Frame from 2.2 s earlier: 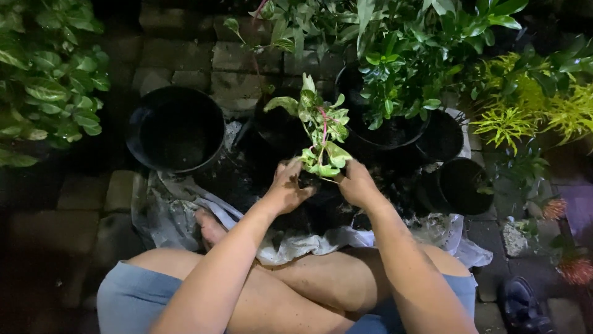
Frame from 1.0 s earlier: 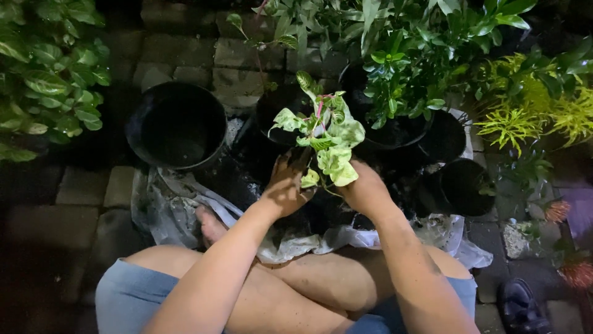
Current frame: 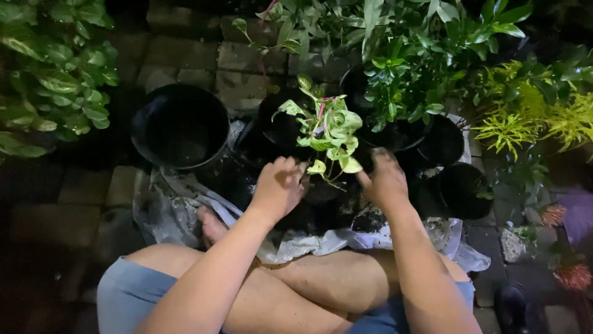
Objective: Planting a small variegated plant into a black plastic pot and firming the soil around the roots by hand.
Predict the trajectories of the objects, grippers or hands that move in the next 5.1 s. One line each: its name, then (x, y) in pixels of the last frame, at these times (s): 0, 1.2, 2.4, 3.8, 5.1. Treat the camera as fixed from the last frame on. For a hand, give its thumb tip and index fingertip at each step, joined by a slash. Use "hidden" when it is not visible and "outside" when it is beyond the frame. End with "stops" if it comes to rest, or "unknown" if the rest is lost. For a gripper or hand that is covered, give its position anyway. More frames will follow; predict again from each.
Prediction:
variegated leafy plant: (332, 141) (339, 153) (350, 165) (331, 158) (351, 183)
left hand: (305, 186)/(302, 168) (304, 188)/(290, 171) (300, 186)/(295, 168) (309, 202)/(303, 173) (311, 202)/(310, 166)
right hand: (357, 174)/(371, 155) (350, 180)/(366, 168) (339, 189)/(352, 187) (348, 202)/(357, 197) (350, 202)/(356, 195)

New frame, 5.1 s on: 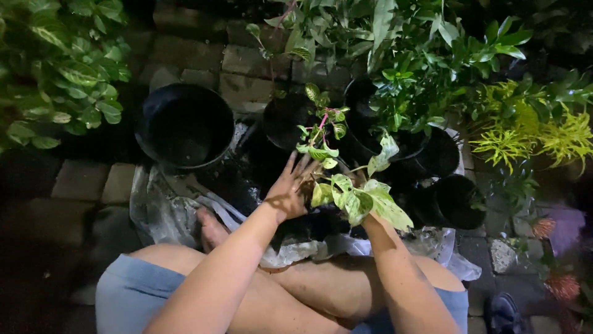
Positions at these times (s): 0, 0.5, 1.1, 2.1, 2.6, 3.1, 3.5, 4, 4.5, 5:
variegated leafy plant: (357, 190) (357, 193) (364, 185) (362, 161) (366, 190) (371, 184) (376, 184) (425, 174) (430, 187) (430, 187)
soft black plastic pot: (329, 197) (331, 200) (334, 195) (337, 191) (319, 196) (328, 197) (336, 192) (374, 193) stops
left hand: (317, 207)/(317, 172) (317, 213)/(317, 182) (313, 200)/(312, 193) (322, 182)/(315, 162) (282, 176)/(283, 162) (305, 176)/(294, 179) (311, 168)/(306, 171) (347, 183)/(340, 184) (286, 231)/(285, 215) (283, 236)/(282, 215)
right hand: (353, 209)/(359, 203) (353, 210)/(358, 202) (353, 218)/(357, 209) (354, 218)/(356, 207) (341, 228)/(344, 210) (352, 218)/(354, 200) (378, 213)/(380, 201) (407, 203)/(408, 193) (397, 229)/(398, 225) (327, 228)/(322, 220)

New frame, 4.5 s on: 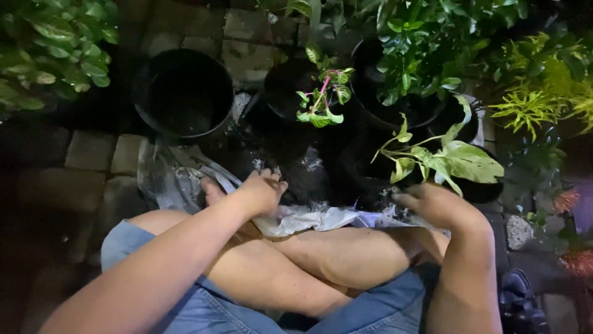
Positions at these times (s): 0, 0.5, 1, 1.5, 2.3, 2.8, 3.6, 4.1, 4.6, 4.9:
white plastic sheet: (296, 220) (290, 223) (276, 215) (281, 207) (271, 210) (250, 204) (266, 208) (259, 208) (247, 210) (263, 219)
left hand: (285, 206)/(285, 190) (284, 212)/(283, 191) (276, 183)/(273, 186) (265, 188)/(263, 193) (257, 171)/(255, 181) (247, 159)/(244, 171) (252, 157)/(251, 167) (249, 140)/(249, 145) (252, 128)/(266, 121) (257, 141)/(269, 131)
right hand: (399, 204)/(401, 201) (329, 204)/(323, 196) (310, 221)/(319, 202) (328, 212)/(330, 198) (309, 148)/(320, 136) (263, 158)/(268, 140) (282, 191)/(280, 169) (268, 179)/(275, 160) (248, 176)/(244, 165) (260, 189)/(252, 185)

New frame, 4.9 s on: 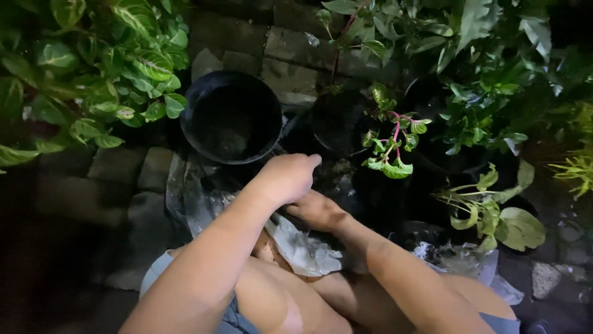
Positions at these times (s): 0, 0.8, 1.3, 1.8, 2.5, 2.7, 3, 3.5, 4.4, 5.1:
variegated leafy plant: (488, 210) (488, 210) (501, 203) (489, 206) (351, 177) (351, 173) (339, 162) (318, 135) stops
soft black plastic pot: (431, 209) (431, 209) (426, 207) (398, 207) (300, 192) stops
left hand: (305, 169)/(315, 157) (345, 203)/(333, 192) (406, 195)/(387, 185) (375, 187)/(365, 190) (268, 181)/(263, 176) (274, 184)/(267, 154) (293, 180)/(293, 157) (293, 156)/(290, 147) (276, 132)/(290, 132) (279, 131)/(294, 132)
right hand: (295, 213)/(287, 208) (458, 232)/(468, 237) (458, 214)/(460, 219) (430, 210)/(433, 201) (329, 173)/(337, 159) (329, 181)/(336, 165) (315, 184)/(322, 166) (342, 212)/(341, 183) (342, 227)/(330, 215) (316, 182)/(317, 161)

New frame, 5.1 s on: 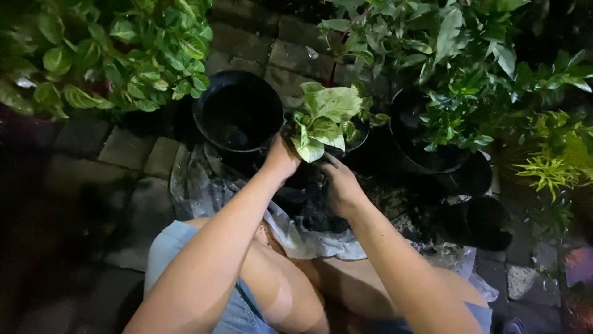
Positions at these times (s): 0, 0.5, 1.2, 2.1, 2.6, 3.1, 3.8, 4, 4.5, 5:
variegated leafy plant: (322, 121) (325, 121) (328, 122) (323, 120) (311, 122) (312, 124) (303, 124) (310, 125) (317, 125) (319, 129)
left hand: (289, 121)/(301, 123) (289, 121)/(301, 124) (289, 122)/(301, 125) (293, 123)/(304, 128) (298, 129)/(307, 136) (300, 132)/(308, 140) (280, 122)/(289, 131) (286, 121)/(294, 130) (288, 120)/(296, 129) (291, 123)/(297, 132)
right hand: (318, 165)/(318, 151) (321, 177)/(326, 158) (287, 209)/(295, 194) (329, 183)/(334, 163) (340, 205)/(349, 193) (320, 213)/(329, 182) (335, 202)/(338, 188) (338, 178)/(344, 167) (323, 170)/(324, 162) (294, 194)/(297, 186)

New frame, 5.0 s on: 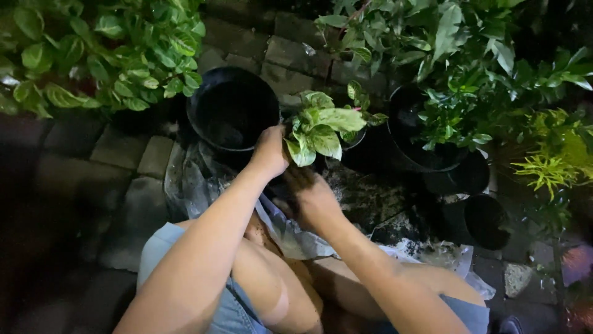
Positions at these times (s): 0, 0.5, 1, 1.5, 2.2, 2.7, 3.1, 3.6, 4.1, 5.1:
variegated leafy plant: (318, 128) (324, 141) (333, 148) (300, 137) (322, 145) (320, 145) (319, 147) (330, 145) (353, 156) (393, 141)
soft black plastic pot: (292, 182) (292, 182) (292, 182) (296, 181) (300, 182) (300, 185) (300, 186) (307, 183) (325, 191) (366, 188)
left hand: (289, 123)/(295, 132) (302, 146)/(297, 125) (287, 194)/(279, 163) (303, 189)/(290, 156) (300, 200)/(287, 165) (301, 194)/(293, 169) (293, 183)/(288, 169) (283, 172)/(280, 177) (299, 192)/(293, 186) (346, 167)/(343, 165)
right hand: (292, 195)/(294, 186) (318, 206)/(326, 188) (302, 207)/(314, 177) (305, 192)/(313, 159) (317, 185)/(308, 168) (319, 193)/(308, 186) (324, 197)/(314, 190) (339, 183)/(331, 175) (350, 198)/(352, 190) (398, 176)/(402, 173)

